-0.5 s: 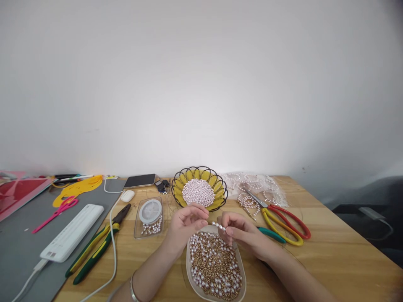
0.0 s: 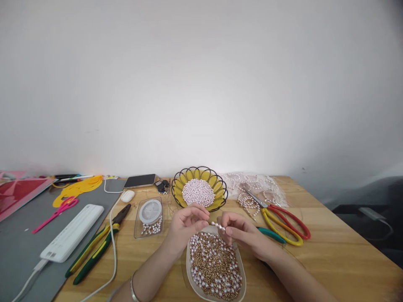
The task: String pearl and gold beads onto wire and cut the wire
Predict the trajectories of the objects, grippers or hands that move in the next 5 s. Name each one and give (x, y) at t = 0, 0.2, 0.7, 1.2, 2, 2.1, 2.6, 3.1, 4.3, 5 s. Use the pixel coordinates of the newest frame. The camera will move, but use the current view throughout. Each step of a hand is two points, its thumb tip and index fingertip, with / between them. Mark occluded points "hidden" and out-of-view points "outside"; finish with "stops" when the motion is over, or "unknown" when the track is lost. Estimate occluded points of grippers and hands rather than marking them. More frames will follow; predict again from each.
wire strung with pearl and gold beads: (219, 226) (220, 226) (220, 226) (220, 226) (219, 226) (219, 226) (218, 222) (222, 219) (214, 227) (223, 217)
left hand: (210, 223)/(207, 221) (210, 222)/(207, 220) (210, 223)/(206, 220) (210, 221)/(206, 220) (213, 225)/(210, 224) (213, 226)/(212, 226) (211, 224)/(214, 225) (207, 214)/(208, 222) (203, 213)/(201, 224) (223, 262)/(224, 262)

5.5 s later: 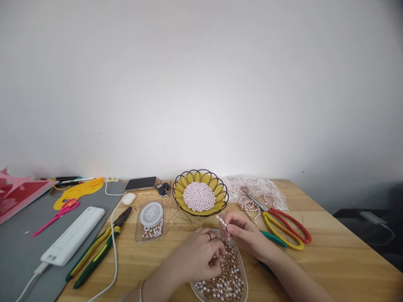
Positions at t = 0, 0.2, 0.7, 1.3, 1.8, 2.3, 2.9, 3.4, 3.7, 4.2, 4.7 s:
left hand: (217, 262)/(224, 260) (217, 255)/(224, 257) (212, 222)/(211, 219) (205, 218)/(205, 215) (206, 218)/(205, 216) (207, 221)/(211, 219) (203, 214)/(198, 226) (222, 253)/(226, 253) (227, 279)/(227, 274) (229, 283)/(227, 280) (238, 282)/(229, 275)

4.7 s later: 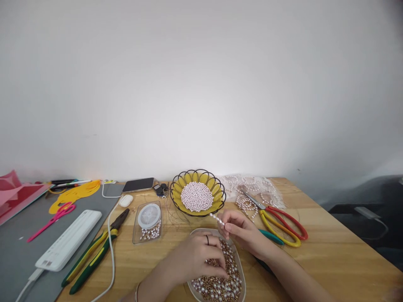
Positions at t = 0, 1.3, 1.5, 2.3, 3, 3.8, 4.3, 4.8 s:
left hand: (235, 282)/(227, 275) (202, 216)/(204, 217) (202, 217)/(203, 216) (202, 216)/(203, 218) (202, 216)/(203, 218) (202, 216)/(203, 218) stops

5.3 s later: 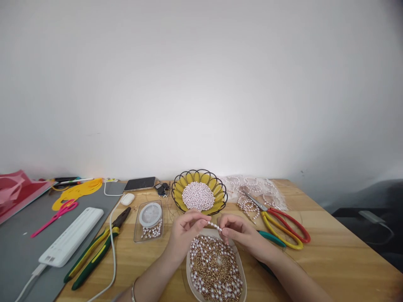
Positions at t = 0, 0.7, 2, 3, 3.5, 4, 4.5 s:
wire strung with pearl and gold beads: (215, 226) (212, 223) (220, 215) stops
left hand: (208, 221)/(210, 220) (202, 214)/(206, 212) (230, 286)/(229, 275) (219, 271)/(223, 276) (226, 270)/(224, 269) (224, 265)/(223, 268) (228, 273)/(223, 269)
right hand: (220, 230)/(223, 235) (217, 231)/(221, 235) (223, 220)/(225, 225) stops

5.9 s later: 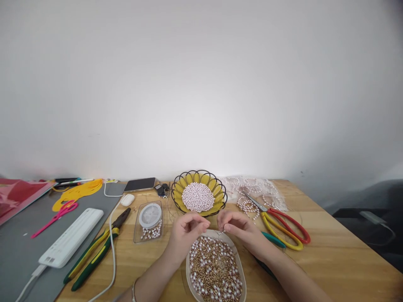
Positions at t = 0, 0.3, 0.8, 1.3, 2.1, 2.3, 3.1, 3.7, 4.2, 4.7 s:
wire strung with pearl and gold beads: (223, 231) (216, 238) (227, 235) (226, 234) (233, 246) (231, 248) stops
left hand: (211, 224)/(208, 226) (214, 230)/(213, 233) (212, 229)/(215, 223) (222, 262)/(223, 266) (211, 224)/(200, 221) (211, 225)/(203, 221) stops
right hand: (224, 226)/(223, 231) (216, 240)/(217, 244) (224, 224)/(226, 230) (222, 223)/(227, 231) (226, 235)/(231, 240) (224, 240)/(231, 244) (222, 240)/(230, 244) stops

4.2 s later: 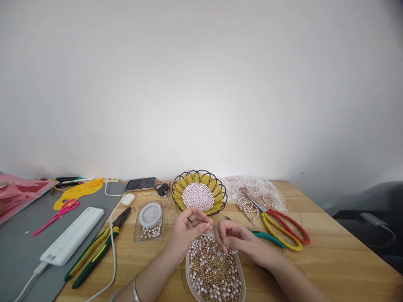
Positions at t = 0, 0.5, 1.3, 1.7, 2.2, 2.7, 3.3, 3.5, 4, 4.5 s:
wire strung with pearl and gold beads: (230, 248) (231, 248) (231, 248) (231, 248) (231, 249) (238, 244) (237, 245) (237, 245) (239, 244) (238, 249)
left hand: (212, 224)/(204, 219) (212, 226)/(204, 219) (213, 227)/(205, 220) (211, 225)/(205, 219) (209, 224)/(207, 219) (216, 252)/(221, 253) (217, 256)/(226, 252) (218, 260)/(223, 256) (216, 249)/(219, 247) (213, 231)/(206, 225)
right hand: (222, 240)/(229, 245) (220, 240)/(228, 246) (221, 238)/(228, 245) (221, 239)/(229, 244) (221, 238)/(228, 242) (228, 229)/(235, 236) (226, 231)/(233, 237) (226, 232)/(233, 237) (228, 229)/(234, 236) (226, 238)/(234, 243)

